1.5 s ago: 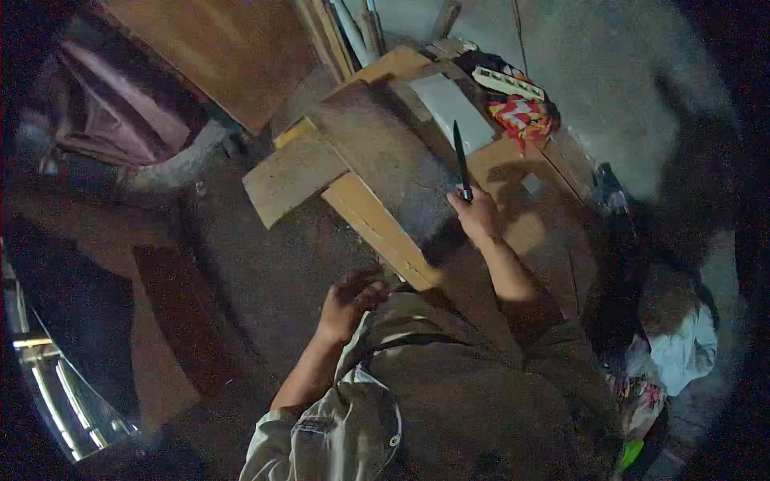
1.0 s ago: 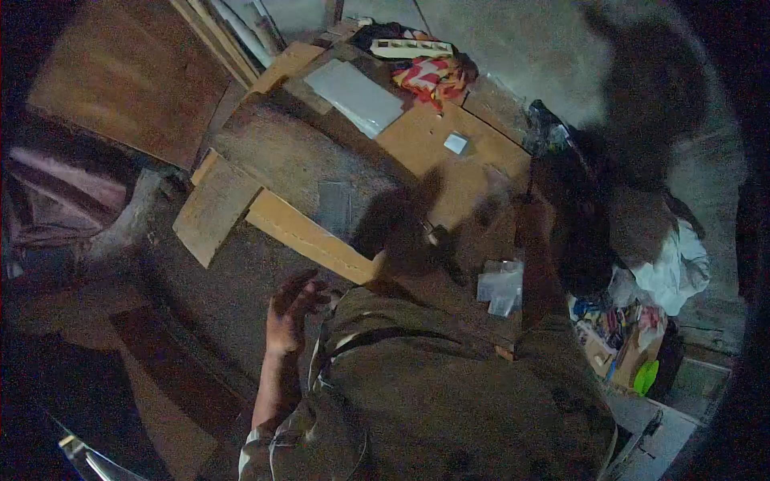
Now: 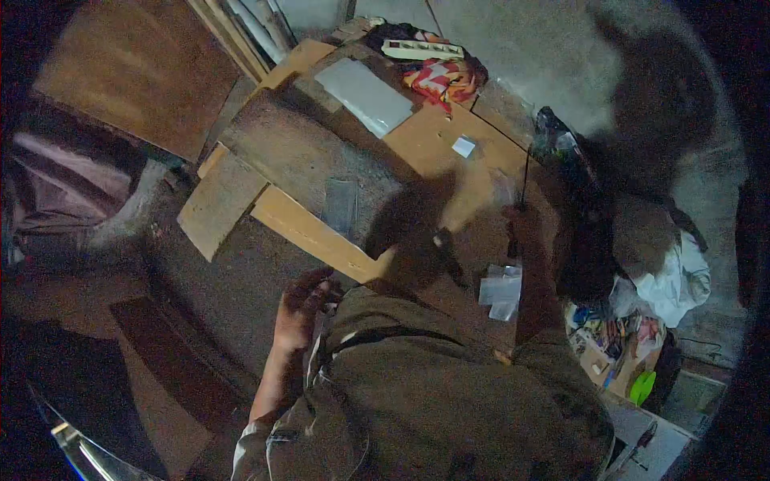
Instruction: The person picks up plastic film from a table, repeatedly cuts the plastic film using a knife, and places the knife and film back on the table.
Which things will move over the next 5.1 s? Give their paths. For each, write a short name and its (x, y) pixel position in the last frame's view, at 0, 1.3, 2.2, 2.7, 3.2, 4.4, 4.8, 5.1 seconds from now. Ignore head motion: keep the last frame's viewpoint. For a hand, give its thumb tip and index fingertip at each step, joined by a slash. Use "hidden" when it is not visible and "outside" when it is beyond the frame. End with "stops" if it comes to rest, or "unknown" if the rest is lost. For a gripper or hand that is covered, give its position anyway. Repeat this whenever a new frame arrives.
dark-bladed knife: (523, 192) (424, 220) (423, 192) (347, 266) (347, 237) (455, 143) (466, 135) (467, 140)
clear plastic film piece: (505, 191) (397, 253) (402, 247) (321, 287) (307, 292) hidden hidden hidden
left hand: (325, 287)/(328, 271) (324, 278)/(327, 265) (314, 295)/(302, 260) (301, 290)/(294, 261) (268, 303)/(276, 297) (281, 299)/(289, 310) (285, 289)/(294, 305) (296, 292)/(303, 298)
right hand: (506, 210)/(507, 209) (403, 240)/(409, 216) (423, 209)/(428, 202) (332, 312)/(335, 298) (326, 302)/(327, 295) (435, 153)/(437, 159) (445, 145)/(442, 151) (445, 163)/(449, 165)

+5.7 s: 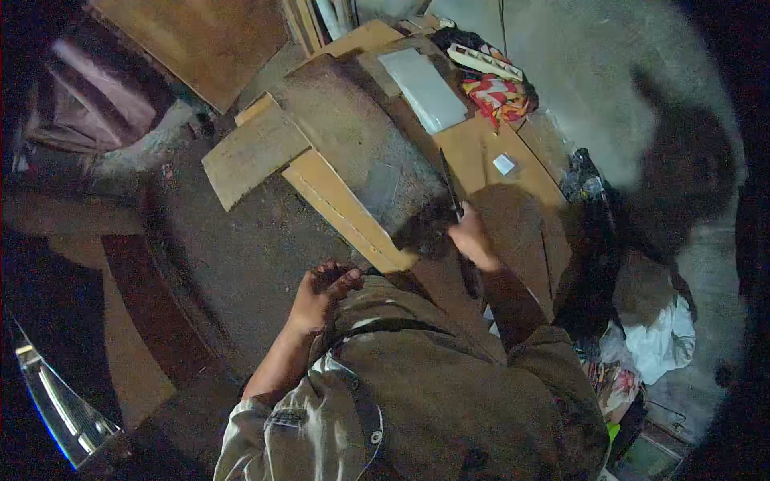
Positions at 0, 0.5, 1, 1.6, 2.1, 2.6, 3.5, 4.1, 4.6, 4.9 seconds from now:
dark-bladed knife: (454, 195) (458, 199) (458, 204) (391, 235) (432, 199) (424, 204) (404, 271) (389, 255) (387, 234) (418, 211)
clear plastic film piece: hidden (429, 226) (422, 223) (361, 274) (346, 263) (355, 266) (325, 252) (326, 236) (356, 260) (369, 292)
left hand: (355, 275)/(357, 276) (353, 275)/(358, 275) (353, 278)/(357, 272) (341, 252)/(347, 252) (299, 267)/(313, 262) (330, 282)/(335, 276) (299, 242)/(316, 247) (314, 254)/(327, 254) (330, 272)/(339, 271) (354, 302)/(357, 298)
right hand: (447, 223)/(458, 202) (441, 216)/(447, 210) (439, 216)/(443, 213) (371, 283)/(376, 268) (384, 258)/(386, 247) (383, 257)/(386, 250) (420, 298)/(423, 276) (405, 282)/(413, 260) (412, 259)/(427, 229) (419, 253)/(423, 239)

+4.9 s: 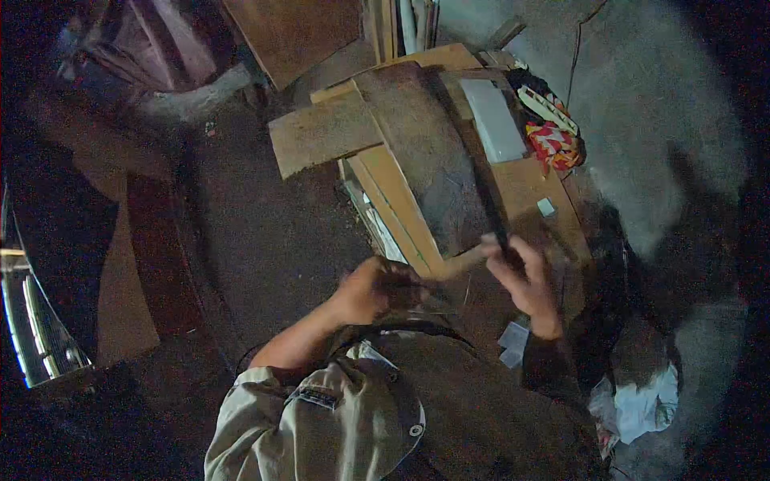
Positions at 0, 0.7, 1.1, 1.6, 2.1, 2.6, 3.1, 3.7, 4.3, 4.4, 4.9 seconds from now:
dark-bladed knife: (494, 222) (470, 246) (481, 230) (481, 273) (475, 270) (478, 272) (445, 262) (510, 198) (484, 187) (473, 177) (527, 237)
clear plastic film piece: (427, 286) (442, 263) (430, 267) (406, 268) (404, 281) (400, 283) (415, 287) (416, 295) (444, 201) (441, 198) (439, 194)
left hand: (412, 292)/(413, 290) (429, 259)/(433, 259) (412, 252)/(417, 262) (390, 248)/(395, 263) (397, 258)/(400, 270) (389, 253)/(395, 266) (422, 284)/(425, 282) (416, 285)/(419, 284) (412, 259)/(413, 259) (405, 261)/(404, 258) (424, 268)/(429, 250)
right hand: (488, 259)/(491, 248) (454, 263)/(456, 259) (462, 271)/(464, 262) (496, 301)/(501, 282) (496, 298)/(500, 285) (498, 301)/(513, 291) (465, 286)/(480, 274) (506, 226)/(516, 224) (461, 203)/(463, 204) (451, 197)/(456, 202) (517, 254)/(517, 253)

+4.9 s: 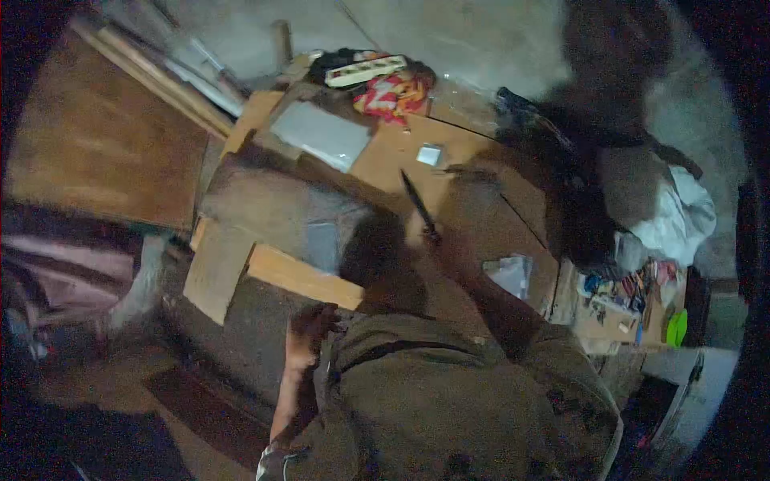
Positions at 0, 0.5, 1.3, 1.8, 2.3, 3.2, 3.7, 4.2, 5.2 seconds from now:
dark-bladed knife: (421, 210) (519, 196) (493, 186) (491, 187) (488, 190) (463, 191) (367, 282) (324, 306) (257, 387)
clear plastic film piece: hidden (479, 201) (479, 201) (479, 201) (475, 205) (432, 224) (341, 323) (289, 364) (240, 408)
left hand: (336, 332)/(334, 311) (357, 285)/(363, 283) (365, 283)/(365, 286) (369, 281)/(376, 281) (368, 290)/(371, 288) (363, 305)/(365, 294) (326, 333)/(331, 330) (253, 377)/(261, 367) (217, 433)/(219, 400)
right hand: (423, 235)/(426, 229) (506, 218)/(511, 219) (486, 214)/(496, 205) (480, 218)/(486, 212) (484, 217)/(487, 214) (453, 237)/(453, 233) (364, 331)/(364, 324) (317, 371)/(320, 349) (259, 413)/(253, 392)

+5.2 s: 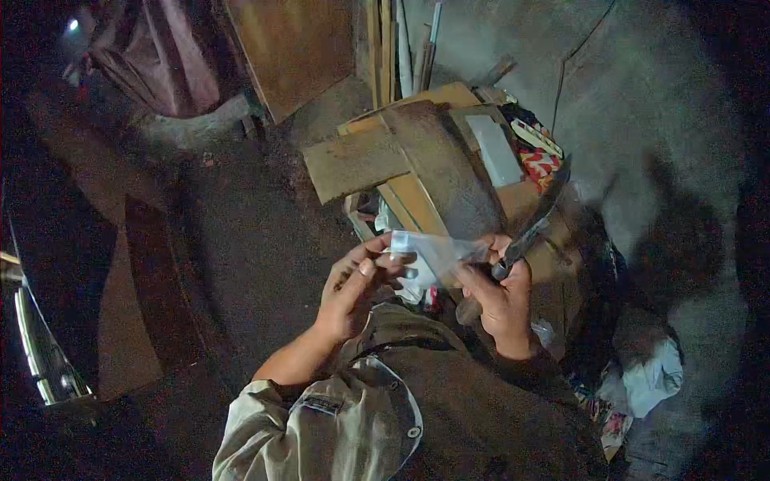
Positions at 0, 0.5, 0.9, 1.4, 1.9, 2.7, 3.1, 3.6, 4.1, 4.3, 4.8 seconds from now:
dark-bladed knife: (526, 234) (454, 211) (413, 204) (439, 192) (502, 163) (506, 208) (524, 255) (518, 269) (489, 272) (489, 269) (507, 271)
clear plastic film piece: (433, 255) (370, 254) (326, 256) (316, 243) (363, 223) (448, 258) (439, 244) (447, 249) (468, 289) (476, 300) (476, 280)
left hand: (373, 264)/(393, 238) (335, 274)/(340, 254) (296, 275)/(304, 259) (312, 268)/(314, 250) (389, 280)/(388, 261) (440, 269)/(445, 275) (437, 255)/(442, 265) (448, 260)/(451, 267) (477, 292)/(475, 293) (480, 296)/(480, 298) (471, 271)/(471, 267)
right hand: (462, 268)/(479, 246) (406, 242)/(419, 221) (379, 230)/(384, 213) (389, 242)/(400, 209) (466, 197)/(452, 173) (474, 254)/(472, 226) (537, 277)/(530, 243) (540, 285)/(537, 252) (515, 287)/(513, 254) (516, 282)/(511, 249) (494, 295)/(493, 282)

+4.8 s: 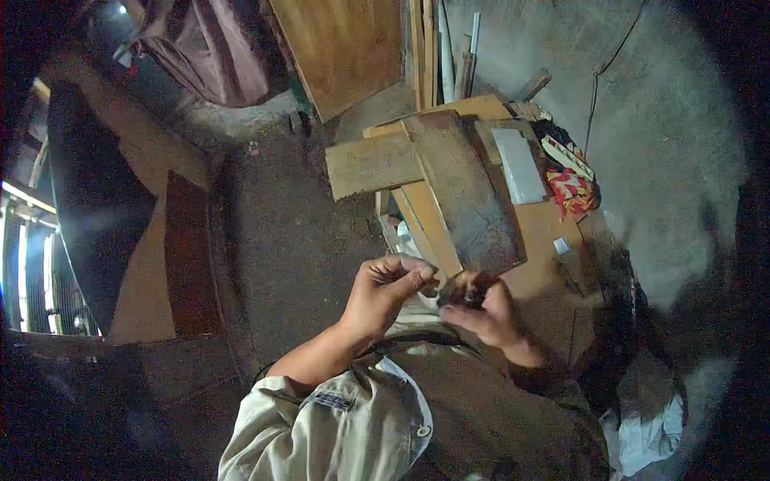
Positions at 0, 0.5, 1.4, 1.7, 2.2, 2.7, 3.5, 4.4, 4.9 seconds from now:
dark-bladed knife: (472, 283) (489, 250) (472, 247) (459, 279) (445, 280) (433, 267) (465, 269) (452, 280) (433, 270)
clear plastic film piece: (436, 286) (431, 274) (412, 279) (383, 245) (366, 246) (407, 287) (365, 250) (360, 249) (407, 297)
left hand: (426, 274)/(429, 271) (408, 269)/(414, 269) (403, 281)/(405, 289) (373, 258)/(379, 266) (351, 253)/(362, 261) (405, 290)/(409, 292) (364, 252)/(373, 262) (350, 256)/(361, 263) (404, 299)/(410, 297)
right hand: (450, 305)/(456, 292) (448, 286)/(450, 279) (455, 281)/(455, 275) (469, 301)/(473, 279) (459, 304)/(469, 281) (452, 288)/(461, 270) (480, 294)/(486, 268) (471, 300)/(474, 272) (456, 291)/(465, 269)

